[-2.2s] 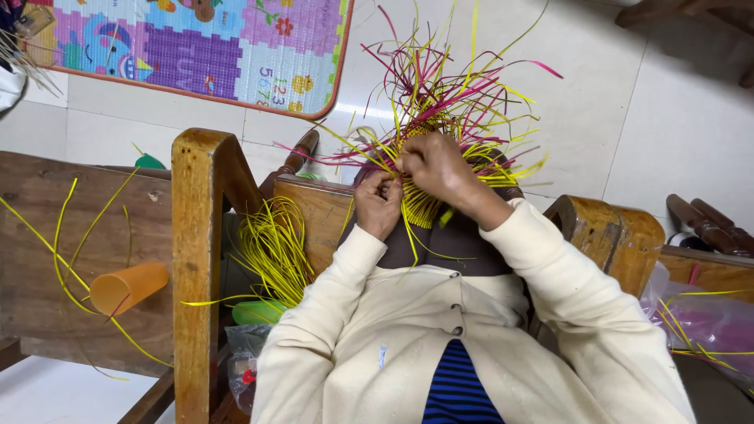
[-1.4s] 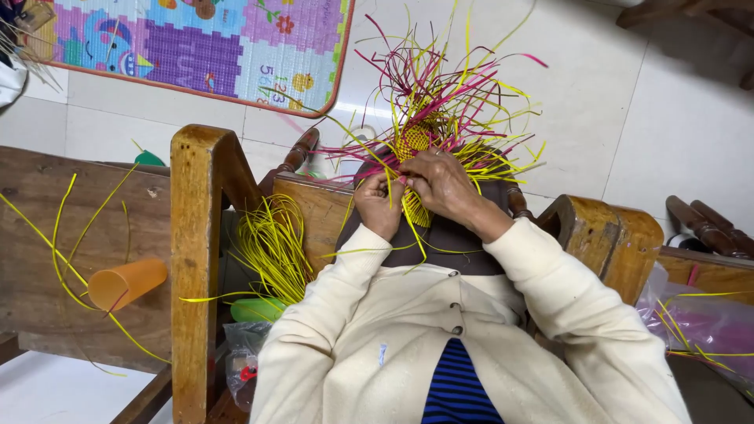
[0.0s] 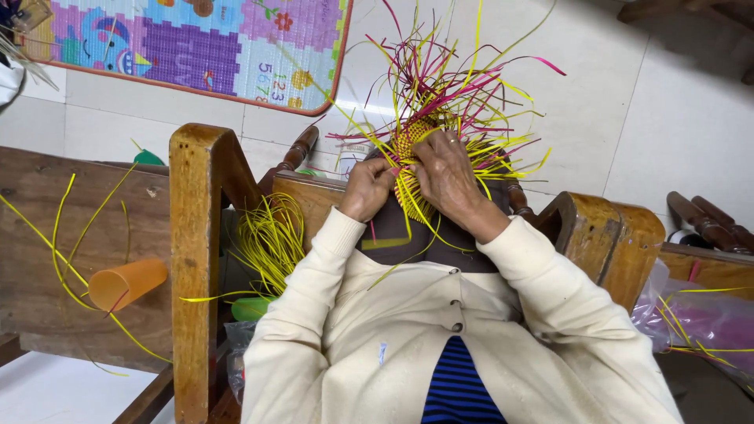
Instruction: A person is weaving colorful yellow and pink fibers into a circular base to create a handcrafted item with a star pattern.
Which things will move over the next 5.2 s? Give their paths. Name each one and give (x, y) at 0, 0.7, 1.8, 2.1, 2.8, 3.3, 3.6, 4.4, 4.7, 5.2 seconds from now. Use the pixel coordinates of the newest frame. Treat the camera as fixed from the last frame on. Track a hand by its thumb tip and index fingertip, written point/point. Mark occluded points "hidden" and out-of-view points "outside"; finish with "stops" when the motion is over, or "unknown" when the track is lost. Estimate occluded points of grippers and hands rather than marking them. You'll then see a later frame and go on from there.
right hand: (416, 161)/(412, 154) (410, 162)/(411, 167) (395, 184)/(397, 187) (402, 197)/(392, 186) (402, 239)/(398, 224) (389, 177)/(396, 183) (416, 163)/(415, 166) (408, 168)/(402, 169) (399, 162)/(400, 159) (405, 180)/(402, 160)

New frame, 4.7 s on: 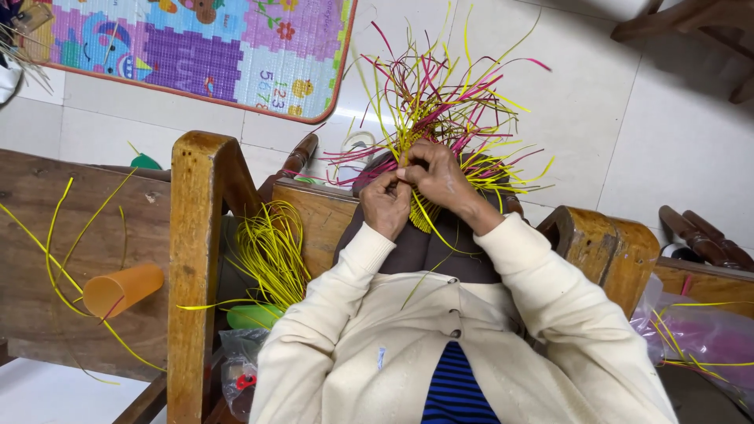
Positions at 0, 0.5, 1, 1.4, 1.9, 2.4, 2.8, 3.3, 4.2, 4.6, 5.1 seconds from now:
yellow and pink woven basket: (424, 155) (424, 156) (423, 155) (425, 156) (422, 154) (423, 157) (425, 156) (425, 155) (423, 157) (417, 155) (403, 165)
left hand: (403, 181)/(409, 179) (402, 180)/(407, 178) (398, 180)/(406, 177) (404, 169)/(407, 175) (402, 174)/(406, 172) (402, 176)/(407, 177) (398, 176)/(403, 178) (396, 177)/(401, 173) (387, 170)/(395, 175) (389, 181)/(394, 179) (373, 199)/(377, 191)
right hand: (400, 171)/(402, 168) (406, 189)/(404, 169) (410, 185)/(403, 181) (398, 161)/(396, 159) (408, 187)/(410, 189) (423, 194)/(425, 188) (416, 182)/(412, 186) (406, 169)/(408, 171) (409, 199)/(410, 179) (397, 199)/(395, 181) (411, 203)/(395, 191)

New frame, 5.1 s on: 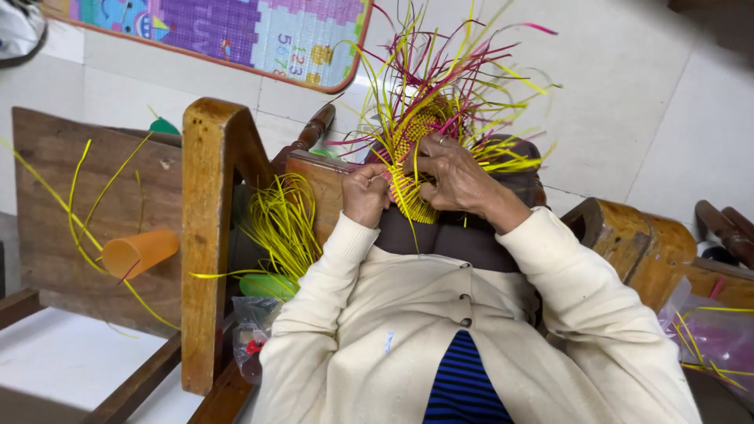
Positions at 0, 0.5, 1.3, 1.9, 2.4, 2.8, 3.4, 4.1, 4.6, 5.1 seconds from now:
left hand: (387, 177)/(392, 169) (379, 179)/(382, 165) (393, 150)/(397, 157) (394, 158)/(398, 163) (392, 163)/(395, 170) (390, 161)/(392, 169) (394, 163)/(395, 177) (389, 172)/(392, 182) stops
right hand: (427, 185)/(411, 171) (408, 184)/(390, 162) (410, 207)/(433, 176) (378, 204)/(409, 186) (408, 195)/(412, 188) (411, 209)/(406, 187) (438, 187)/(423, 178) (411, 194)/(416, 195) (416, 199)/(421, 199) (376, 177)/(401, 178)

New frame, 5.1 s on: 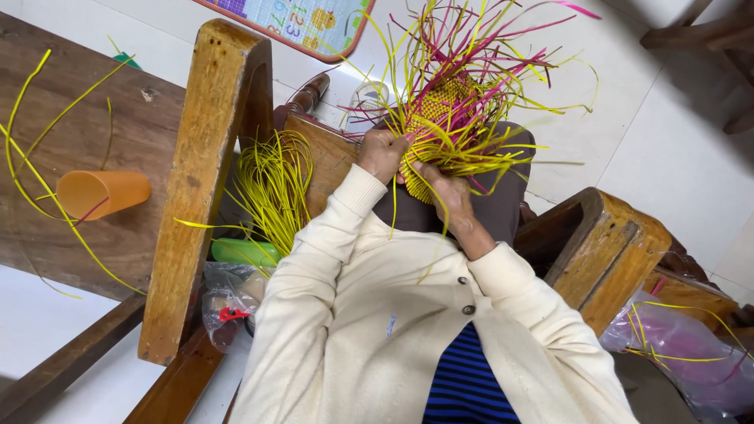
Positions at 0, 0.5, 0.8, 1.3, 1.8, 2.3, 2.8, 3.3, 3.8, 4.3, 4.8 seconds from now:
left hand: (408, 138)/(410, 154) (407, 139)/(405, 153) (411, 141)/(409, 154) (406, 140)/(408, 152) (396, 158)/(404, 151) (396, 169)/(399, 159) (397, 166)/(397, 152) (400, 152)/(404, 151) (401, 153)/(407, 153) (403, 148)/(409, 155) (391, 156)/(405, 156)
right hand: (402, 142)/(418, 151) (410, 173)/(418, 162) (416, 179)/(413, 178) (436, 178)/(431, 180) (404, 151)/(416, 152) (406, 157)/(419, 152) (400, 165)/(419, 153) (404, 144)/(421, 145) (404, 153)/(418, 149) (407, 161)/(422, 149) (417, 147)/(411, 151)

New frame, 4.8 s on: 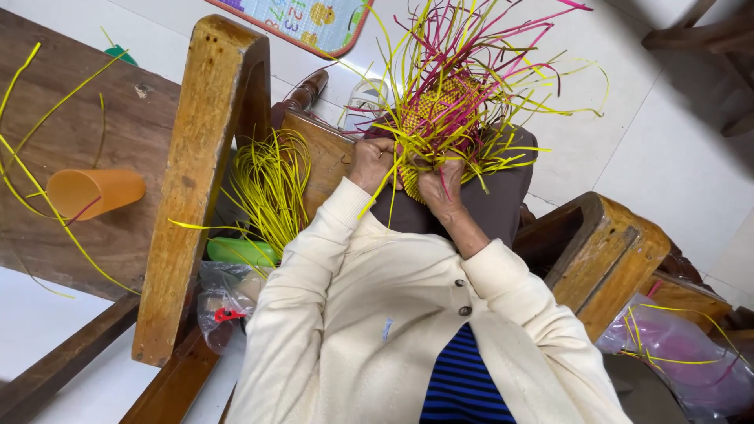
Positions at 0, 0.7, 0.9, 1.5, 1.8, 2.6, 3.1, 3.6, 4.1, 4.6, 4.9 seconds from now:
left hand: (392, 155)/(406, 155) (391, 153)/(403, 155) (392, 154)/(404, 155) (398, 154)/(401, 155) (390, 149)/(398, 158) (398, 163)/(397, 154) (395, 153)/(398, 151) (394, 152)/(392, 147) (396, 149)/(396, 150) stops
right hand: (419, 146)/(413, 149) (412, 156)/(408, 157) (416, 159)/(412, 161) (412, 157)/(410, 151) (410, 155)/(412, 153) (409, 135)/(416, 134) (422, 168)/(430, 155) (411, 153)/(420, 159) (415, 152)/(420, 151) (413, 149)/(419, 136) (415, 150)/(419, 136)

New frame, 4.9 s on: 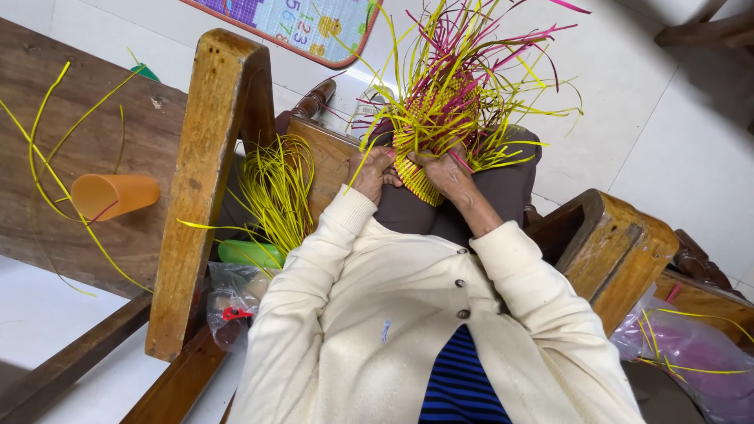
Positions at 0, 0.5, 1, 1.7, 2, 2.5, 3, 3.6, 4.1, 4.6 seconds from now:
left hand: (394, 151)/(396, 154) (395, 152)/(398, 152) (396, 150)/(400, 152) (395, 151)/(398, 153) (393, 151)/(398, 152) (391, 155)/(389, 143) (378, 157)/(384, 146) (395, 148)/(397, 148) stops
right hand: (409, 150)/(413, 136) (403, 157)/(405, 148) (406, 156)/(408, 145) (424, 140)/(431, 131) (428, 147)/(427, 145) (398, 144)/(407, 134) (408, 135)/(419, 154) (410, 159)/(415, 149) (413, 153)/(410, 149) (406, 172)/(423, 165)

